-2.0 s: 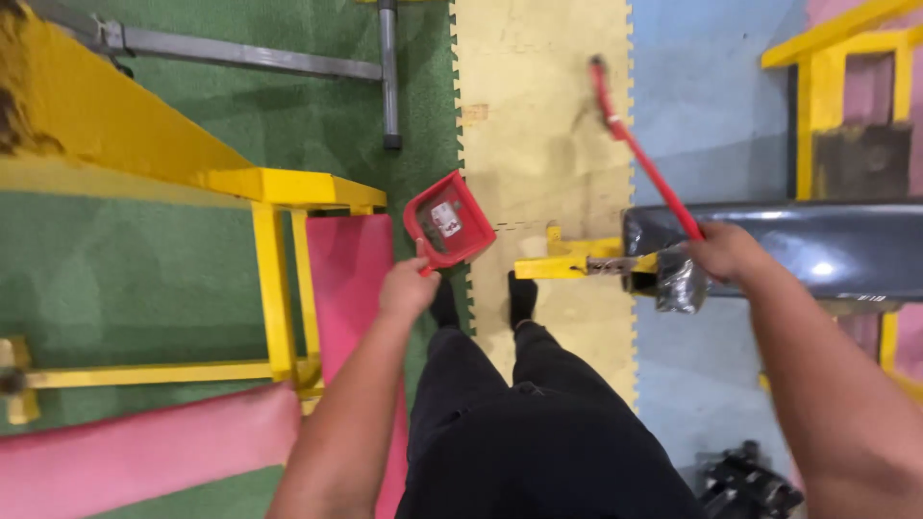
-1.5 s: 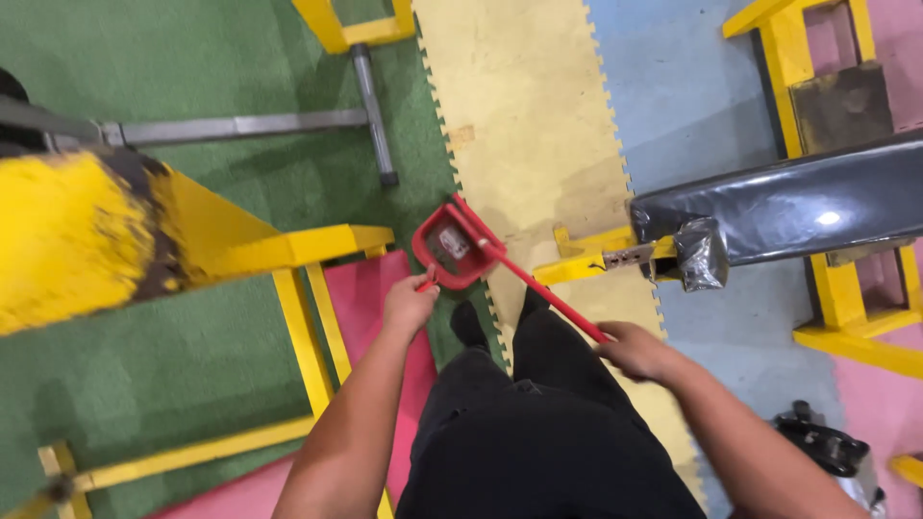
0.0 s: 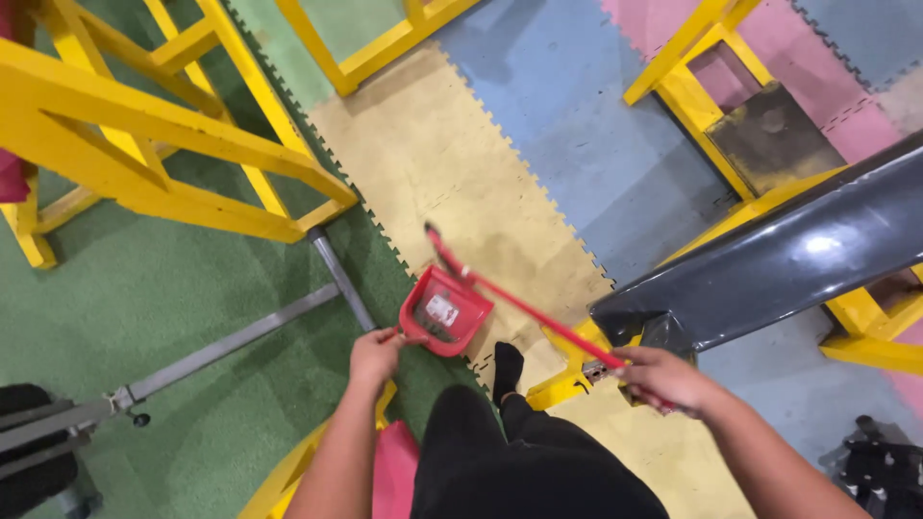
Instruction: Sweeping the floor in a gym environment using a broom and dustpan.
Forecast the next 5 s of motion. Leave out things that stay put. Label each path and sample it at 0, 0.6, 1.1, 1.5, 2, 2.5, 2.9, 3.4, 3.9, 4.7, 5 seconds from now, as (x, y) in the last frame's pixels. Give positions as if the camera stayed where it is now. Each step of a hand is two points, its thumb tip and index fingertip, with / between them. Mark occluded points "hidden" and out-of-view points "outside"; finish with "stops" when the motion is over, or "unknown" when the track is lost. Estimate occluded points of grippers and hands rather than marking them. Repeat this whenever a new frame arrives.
red long-handled dustpan: (443, 311) (460, 179) (444, 172) (449, 167) (521, 122) (555, 96) (556, 102) (596, 60) outside outside outside
red broom with black bristles: (525, 308) (671, 209) (507, 240) (533, 194) (696, 193) (687, 205) (577, 202) (697, 156) (697, 163) (672, 112) (648, 139)
left hand: (403, 336)/(394, 332) (412, 212)/(407, 207) (404, 196)/(402, 191) (404, 172)/(408, 174) (474, 132)/(473, 133) (526, 112)/(521, 108) (536, 117)/(528, 116) (536, 41)/(534, 49) outside outside outside
right hand: (623, 374)/(614, 357) (688, 256)/(689, 257) (503, 304)/(509, 298) (561, 286)/(566, 281) (693, 239)/(685, 251) (675, 228)/(673, 232) (580, 256)/(578, 254) (675, 230)/(686, 231) (671, 186)/(665, 190) (622, 148)/(640, 162) (594, 150)/(594, 160)

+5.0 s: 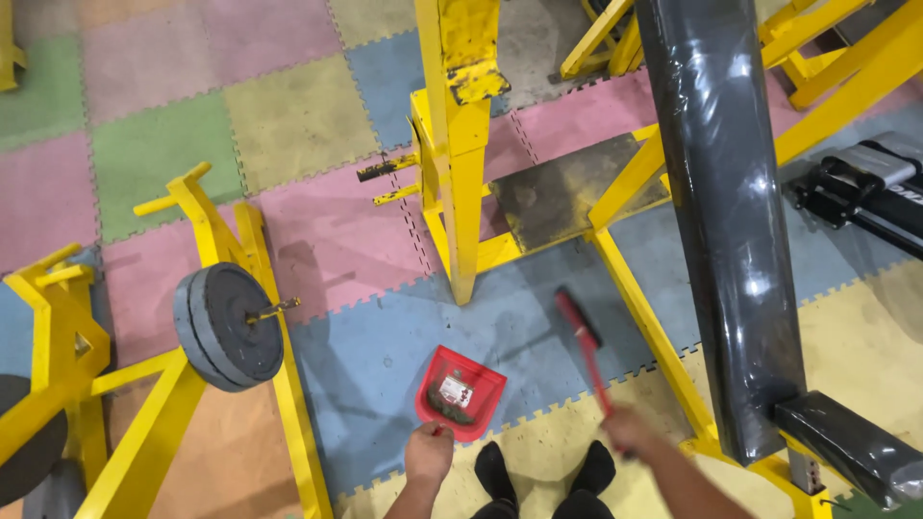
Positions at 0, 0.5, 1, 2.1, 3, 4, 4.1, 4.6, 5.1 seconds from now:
red long-handled dustpan: (459, 392) (464, 388) (483, 350) (483, 347) (481, 353) (491, 353) (498, 344) (519, 327) (521, 350)
red broom with black bristles: (594, 369) (577, 385) (607, 315) (552, 395) hidden (548, 405) (581, 384) (591, 328) (623, 444)
left hand: (447, 425)/(442, 423) (437, 417)/(439, 415) (459, 406)/(453, 394) (463, 375)/(454, 369) (448, 381)/(447, 367) (453, 369)/(453, 361) (454, 363)/(452, 356) (488, 364)/(484, 357) (465, 375)/(468, 371)
right hand: (606, 437)/(607, 431) (644, 471)/(641, 451) (603, 352)/(606, 353) (611, 469)/(608, 454) unknown

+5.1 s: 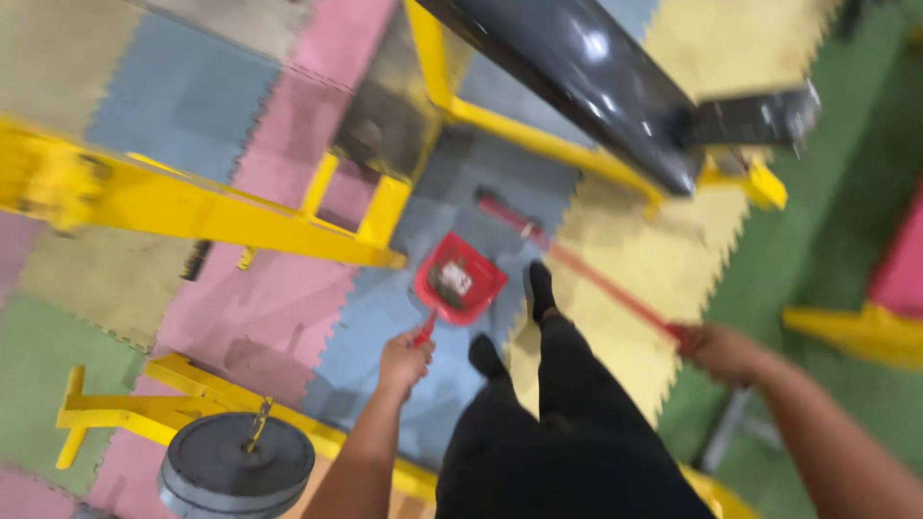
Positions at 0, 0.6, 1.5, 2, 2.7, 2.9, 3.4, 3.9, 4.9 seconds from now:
red long-handled dustpan: (457, 280) (543, 312) (836, 351) outside outside outside outside outside outside
red broom with black bristles: (591, 274) (634, 342) outside outside outside outside outside outside outside
left hand: (432, 342)/(432, 334) (522, 366)/(517, 350) (761, 357)/(750, 339) outside outside outside outside outside outside
right hand: (673, 355)/(666, 331) (655, 422)/(654, 410) outside outside outside outside outside outside outside

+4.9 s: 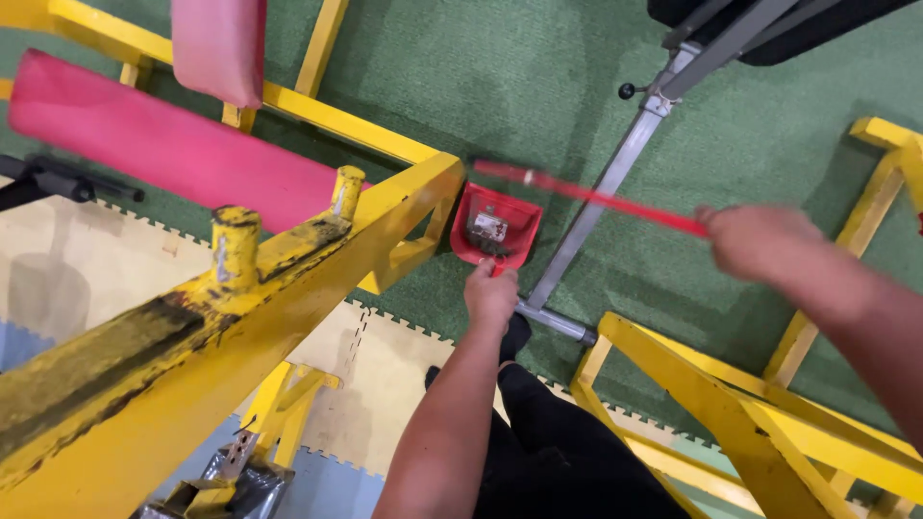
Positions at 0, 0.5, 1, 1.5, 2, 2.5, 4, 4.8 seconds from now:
red long-handled dustpan: (495, 228) (491, 227) (492, 231) (481, 223) (470, 225) (474, 217) (500, 209) (507, 217)
red broom with black bristles: (600, 199) (581, 208) (608, 182) (615, 177) (595, 218) (622, 123) (634, 114) (620, 148)
left hand: (512, 270)/(492, 255) (511, 271)/(492, 258) (515, 274)/(498, 260) (514, 271)/(495, 259) (494, 276)/(479, 265) (480, 262)/(476, 259) (526, 240)/(520, 240) (527, 244)/(522, 244)
right hand: (721, 242)/(692, 214) (654, 246)/(657, 251) (657, 242)/(662, 242) (678, 270)/(669, 241) (701, 289)/(702, 261) (700, 149)/(713, 158) (749, 77)/(718, 73) (772, 89)/(714, 88)

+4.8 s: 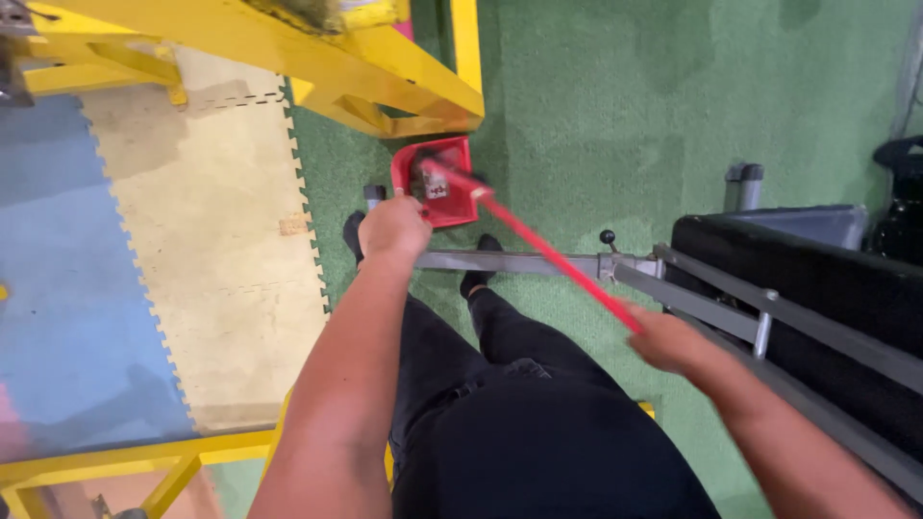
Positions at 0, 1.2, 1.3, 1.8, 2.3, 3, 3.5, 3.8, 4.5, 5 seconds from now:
red broom with black bristles: (545, 249) (530, 254) (528, 254) (594, 245) (619, 256) (601, 257) (547, 253) (592, 249) (608, 242) (599, 252)
left hand: (420, 218)/(419, 212) (414, 218)/(411, 220) (407, 218)/(405, 220) (417, 237)/(412, 228) (414, 234)/(413, 226) (410, 236)/(407, 232) (411, 229)/(410, 228) (412, 232)/(412, 229) (414, 225)/(413, 223) (416, 223)/(415, 221)
right hand: (634, 334)/(621, 293) (583, 323)/(574, 287) (592, 331)/(585, 294) (627, 324)/(624, 299) (677, 351)/(676, 305) (668, 346)/(660, 302) (633, 346)/(621, 299) (621, 325)/(626, 298) (623, 314)/(626, 287) (651, 328)/(651, 291)

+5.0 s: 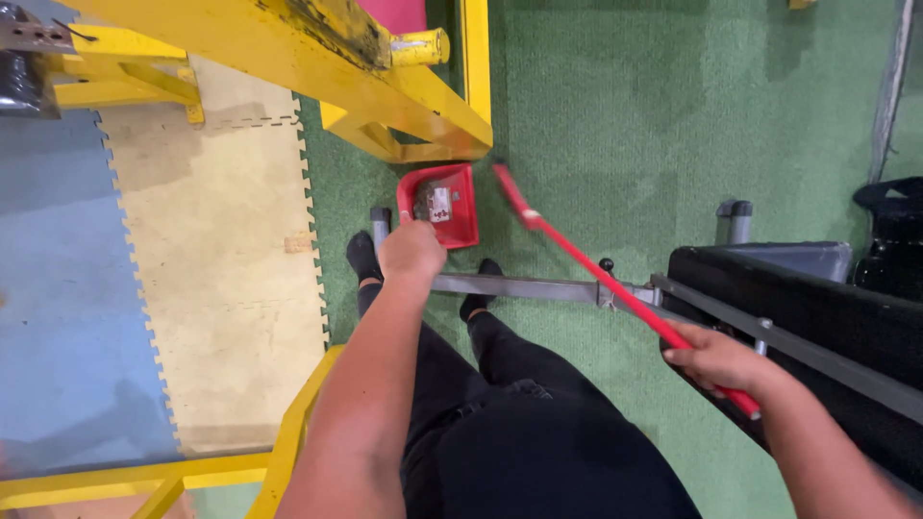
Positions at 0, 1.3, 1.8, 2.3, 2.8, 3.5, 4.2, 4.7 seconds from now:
red long-handled dustpan: (438, 206) (439, 206) (434, 208) (436, 208) (436, 203) (444, 206) (477, 220) (469, 221)
red broom with black bristles: (604, 278) (548, 303) (636, 265) (622, 274) (564, 281) (550, 284) (649, 263) (579, 297)
left hand: (431, 243)/(430, 242) (426, 246)/(425, 245) (428, 247)/(426, 245) (427, 246)/(426, 243) (429, 240)/(428, 240) (421, 244)/(417, 242) (438, 273)/(430, 262) (431, 276)/(423, 263)
right hand: (655, 352)/(653, 317) (638, 386)/(625, 344) (662, 340)/(663, 321) (676, 366)/(681, 324) (619, 357)/(620, 326) (604, 356)/(602, 329) (656, 348)/(664, 322) (642, 389)/(636, 355)

